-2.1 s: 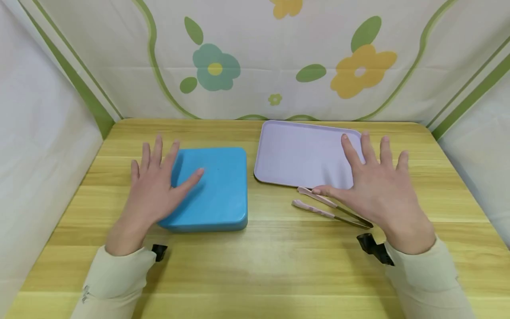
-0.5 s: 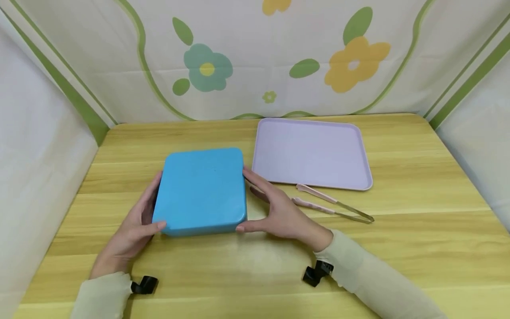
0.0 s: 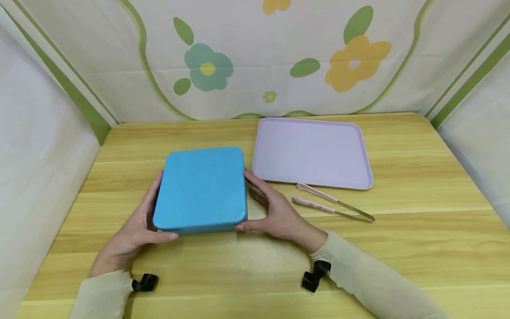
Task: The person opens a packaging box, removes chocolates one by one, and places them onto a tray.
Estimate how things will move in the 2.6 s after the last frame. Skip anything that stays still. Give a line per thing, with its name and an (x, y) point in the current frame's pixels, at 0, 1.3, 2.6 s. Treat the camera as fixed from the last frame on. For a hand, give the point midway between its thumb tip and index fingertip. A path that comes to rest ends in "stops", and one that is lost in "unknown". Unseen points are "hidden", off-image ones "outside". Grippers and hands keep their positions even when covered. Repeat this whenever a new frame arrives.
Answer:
blue tin lid: (202, 187) (201, 187) (198, 148)
left hand: (166, 204) (166, 202) (162, 155)
right hand: (240, 200) (239, 200) (242, 151)

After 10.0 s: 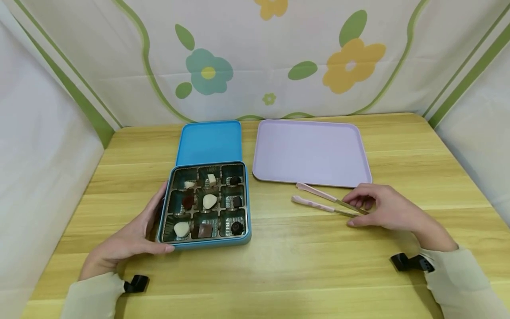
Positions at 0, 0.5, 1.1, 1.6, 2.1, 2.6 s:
pink-tipped metal tongs: (333, 204) (329, 201) (304, 172) (268, 166) (248, 166) (233, 166)
right hand: (347, 215) (344, 205) (319, 167) (285, 165) (264, 164) (243, 165)

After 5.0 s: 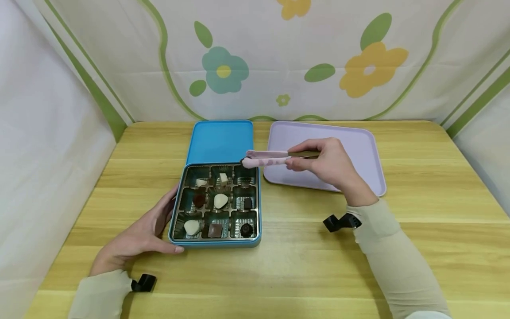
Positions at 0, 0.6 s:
pink-tipped metal tongs: (282, 158) (312, 139)
round dark chocolate: (245, 160) (282, 135)
right hand: (288, 158) (318, 140)

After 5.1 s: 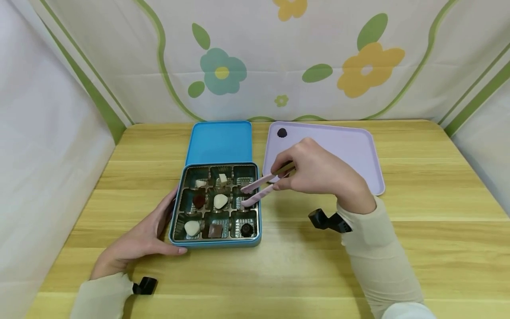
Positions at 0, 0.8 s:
pink-tipped metal tongs: (270, 183) (256, 192)
right hand: (274, 185) (266, 194)

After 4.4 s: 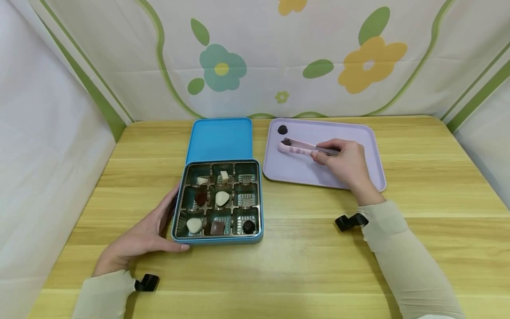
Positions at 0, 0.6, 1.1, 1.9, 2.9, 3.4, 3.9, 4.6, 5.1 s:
pink-tipped metal tongs: (310, 149) (313, 146) (311, 145) (310, 144) (309, 146) (309, 151) (311, 150) (288, 196) (280, 201)
right hand: (316, 150) (319, 146) (317, 147) (315, 146) (314, 148) (315, 152) (317, 153) (294, 198) (284, 203)

